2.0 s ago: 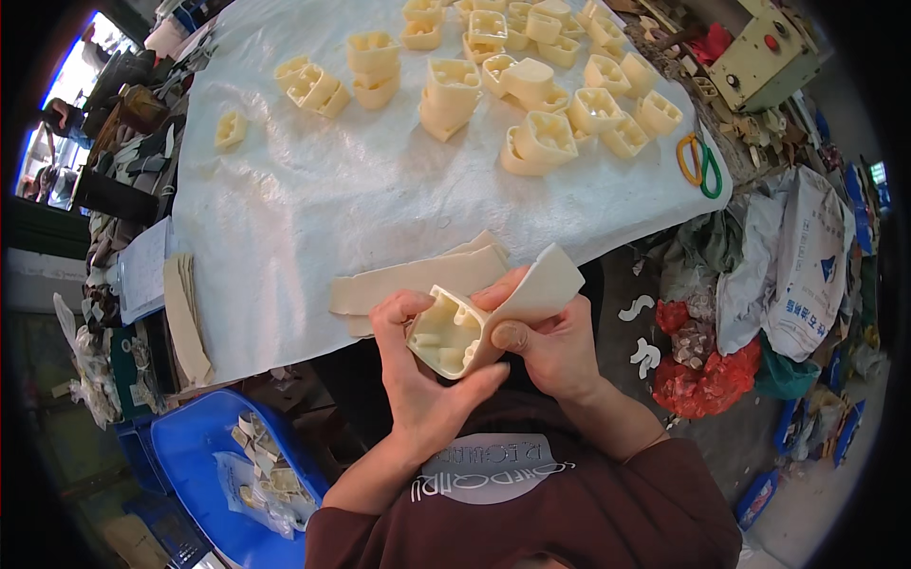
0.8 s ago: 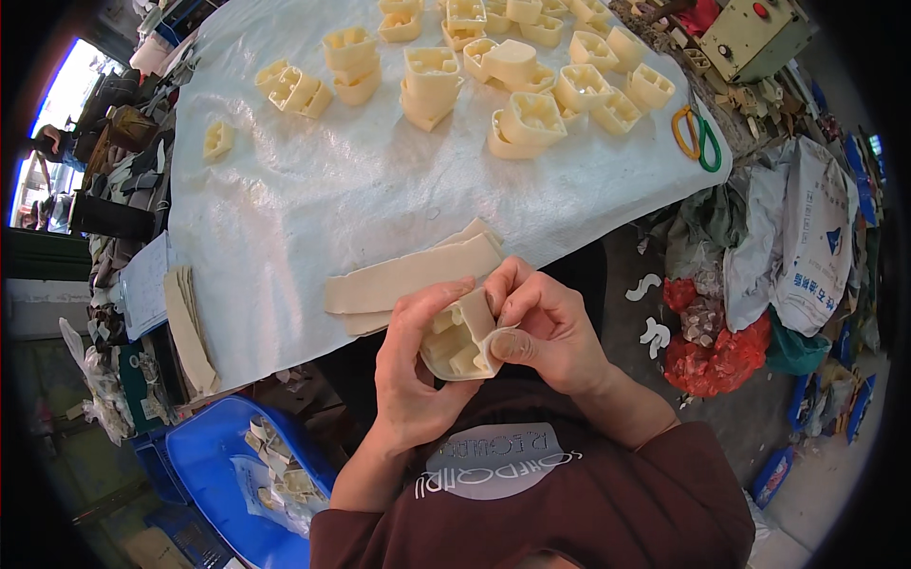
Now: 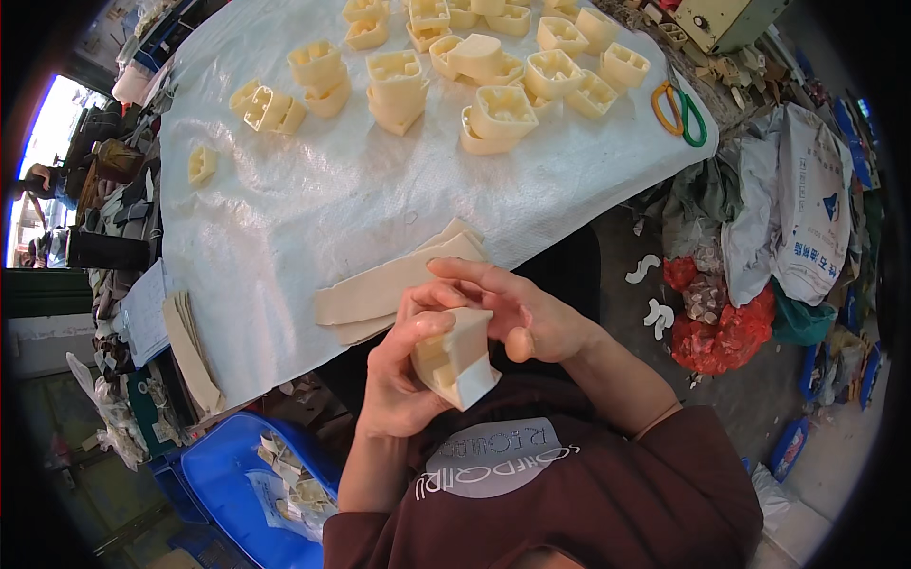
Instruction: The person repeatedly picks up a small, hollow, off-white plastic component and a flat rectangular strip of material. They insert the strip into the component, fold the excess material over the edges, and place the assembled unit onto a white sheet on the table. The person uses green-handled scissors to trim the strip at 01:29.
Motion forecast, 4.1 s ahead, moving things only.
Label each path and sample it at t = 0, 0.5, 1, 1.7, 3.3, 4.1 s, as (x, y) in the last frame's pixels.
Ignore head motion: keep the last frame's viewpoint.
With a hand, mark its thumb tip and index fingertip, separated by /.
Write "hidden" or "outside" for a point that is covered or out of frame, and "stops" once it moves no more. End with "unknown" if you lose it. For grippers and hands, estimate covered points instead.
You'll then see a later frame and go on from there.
hollow off-white plastic component: (455, 357) (450, 316) (430, 318) (428, 342) (427, 303) (432, 310)
beige material strip: (468, 346) (426, 267) (422, 277) (421, 305) (407, 313) (425, 277)
left hand: (480, 405)/(454, 327) (478, 367)/(399, 270) (413, 350)/(411, 263) (404, 302)/(425, 264) (357, 287)/(380, 241) (405, 321)/(412, 266)
right hand: (496, 379)/(428, 277) (458, 335)/(422, 263) (441, 378)/(420, 268) (446, 401)/(414, 295) (439, 360)/(402, 299) (464, 317)/(433, 264)

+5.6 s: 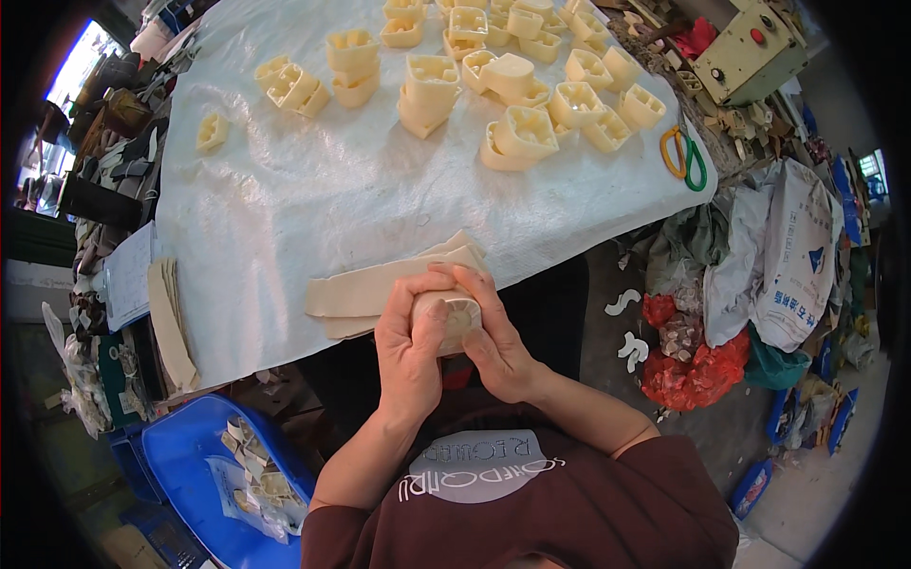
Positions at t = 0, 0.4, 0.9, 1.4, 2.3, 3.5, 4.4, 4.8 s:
hollow off-white plastic component: (448, 321) (356, 357) hidden hidden hidden hidden hidden hidden
beige material strip: (448, 299) (365, 362) hidden hidden hidden hidden hidden hidden
hollow off-white plastic component: (300, 91) (300, 91) (300, 91) (300, 91) (300, 91) (299, 91) (324, 163) (317, 163)
hollow off-white plastic component: (315, 101) (315, 101) (315, 101) (315, 101) (315, 101) (311, 101) (344, 175) (331, 175)
hollow off-white plastic component: (286, 83) (286, 83) (286, 83) (286, 83) (286, 83) (283, 81) (307, 129) (300, 150)
beige material strip: (379, 286) (379, 286) (379, 286) (349, 293) (365, 286) (606, 230) (540, 221) (540, 221)
left hand: (441, 307)/(442, 281) (392, 357)/(292, 292) (240, 465)/(218, 467) (296, 355)/(287, 339) (365, 356)/(367, 345) (319, 109)/(283, 80) (344, 206)/(309, 153) (323, 191)/(303, 156)
right hand: (465, 335)/(443, 279) (451, 315)/(450, 279) (387, 321)/(384, 300) (384, 302)/(384, 295) (383, 296)/(383, 292) (656, 198)/(648, 184) (588, 183)/(575, 174) (582, 183)/(569, 175)

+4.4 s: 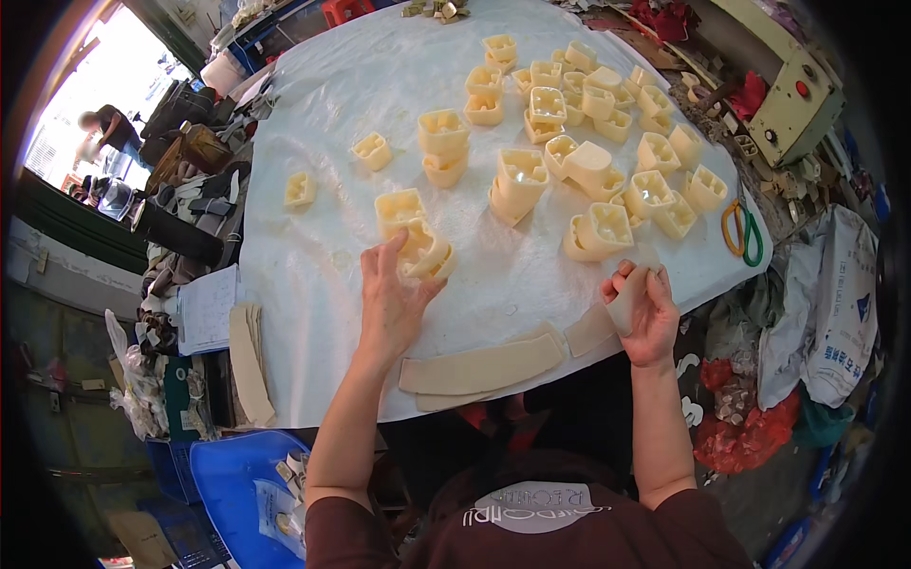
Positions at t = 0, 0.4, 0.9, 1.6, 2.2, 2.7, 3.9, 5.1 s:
hollow off-white plastic component: (417, 245) (411, 245) (397, 227) (336, 241) (455, 381) (506, 417) (496, 402) (529, 415)
beige material strip: (612, 312) (613, 313) (612, 315) (613, 316) (626, 388) (546, 435) (540, 420) (601, 383)
left hand: (433, 284)/(402, 232) (414, 270)/(394, 234) (392, 232)/(395, 223) (352, 253)/(353, 242) (443, 389)/(434, 353) (507, 435)/(512, 399) (519, 427)/(506, 399) (545, 444)/(519, 415)
right hand: (655, 272)/(643, 263) (650, 273)/(639, 265) (648, 274)/(638, 267) (652, 273)/(640, 266) (629, 381)/(638, 362) (535, 440)/(545, 422) (524, 510)/(546, 470) (566, 400)/(549, 377)

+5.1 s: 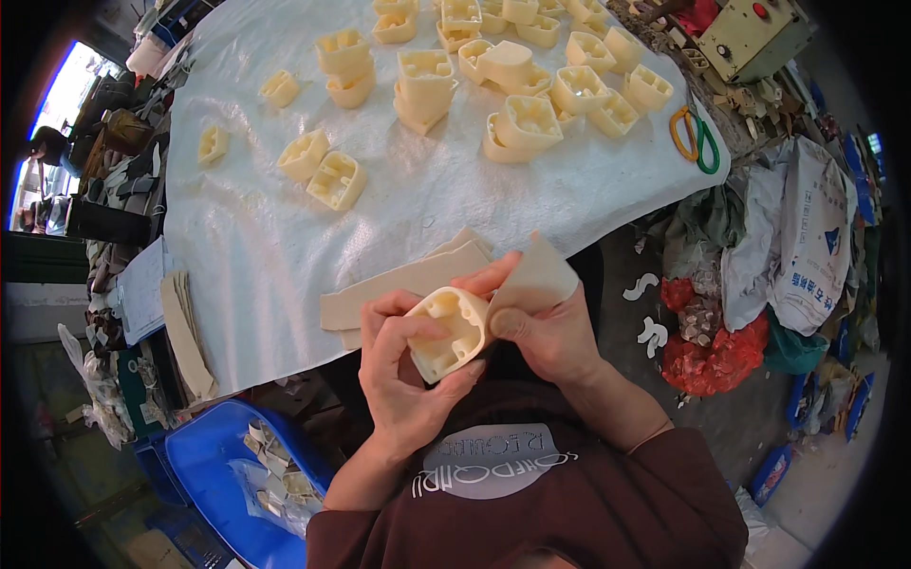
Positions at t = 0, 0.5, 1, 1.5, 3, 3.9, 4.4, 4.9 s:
hollow off-white plastic component: (447, 333) (454, 335) (461, 356) (450, 336) (471, 316) (452, 314) (442, 336) (462, 346)
beige material strip: (530, 283) (531, 280) (504, 321) (495, 317) (454, 272) (450, 271) (438, 295) (460, 307)
left hand: (484, 370)/(446, 337) (478, 377)/(436, 300) (489, 402)/(459, 344) (493, 361)/(427, 294) (492, 391)/(427, 254) (402, 338)/(420, 251) (411, 320)/(437, 264) (388, 320)/(453, 255)
right hand: (497, 314)/(477, 289) (495, 321)/(481, 292) (504, 319)/(499, 307) (495, 323)/(511, 307) (490, 348)/(444, 269) (450, 376)/(447, 268) (448, 388)/(438, 284) (466, 290)/(445, 303)

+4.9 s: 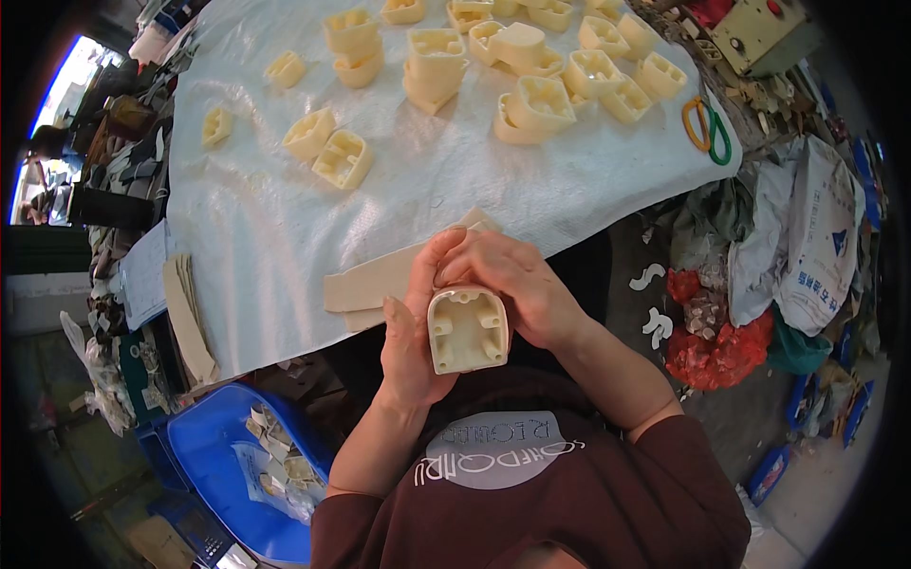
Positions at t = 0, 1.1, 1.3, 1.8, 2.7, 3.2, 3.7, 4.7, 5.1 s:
hollow off-white plastic component: (468, 329) (454, 285) (443, 281) (470, 281) (488, 331) (482, 308) (461, 297) hidden hidden
beige material strip: (467, 289) (436, 241) (421, 282) (466, 250) (485, 296) (485, 273) (459, 273) hidden hidden
beige material strip: (383, 280) (383, 280) (383, 280) (383, 280) (383, 280) (383, 280) (383, 280) (370, 281) (371, 238)
left hand: (393, 301)/(460, 235) (358, 270)/(416, 216) (413, 297)/(400, 221) (468, 308)/(441, 235) (487, 343)/(485, 267) (487, 323)/(491, 259) (452, 284)/(451, 261) (263, 450)/(244, 449) (361, 304)/(364, 278)
right hand: (473, 272)/(452, 284) (464, 332)/(459, 243) (466, 328)/(434, 251) (480, 302)/(471, 233) (492, 268)/(462, 285) (495, 274)/(463, 273) (484, 309)/(458, 246) (393, 300)/(391, 289) (407, 264)/(410, 256)

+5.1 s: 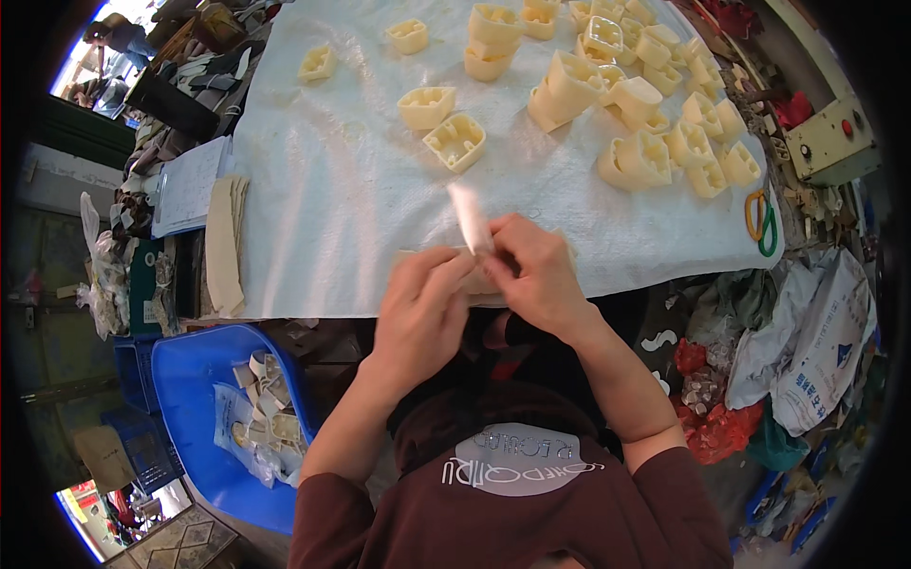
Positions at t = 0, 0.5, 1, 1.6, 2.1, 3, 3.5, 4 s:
hollow off-white plastic component: (455, 142) (462, 136) (461, 146) (437, 151) (419, 165) (515, 309) (516, 315) (528, 312)
beige material strip: (473, 225) (709, 268) (720, 278) (730, 287) (725, 270) (581, 337) (575, 337) (597, 323)
left hand: (435, 284)/(451, 261) (435, 191)/(472, 160) (445, 169)/(481, 127) (412, 172)/(451, 146) (412, 173)/(427, 141) (518, 333)/(534, 295) (517, 346)/(538, 302) (536, 349)/(544, 303)
right hand: (490, 260)/(496, 254) (756, 243)/(752, 235) (762, 266)/(750, 255) (757, 286)/(751, 268) (742, 286)/(736, 267) (557, 348)/(574, 330) (559, 338)/(577, 328) (568, 322)/(597, 304)

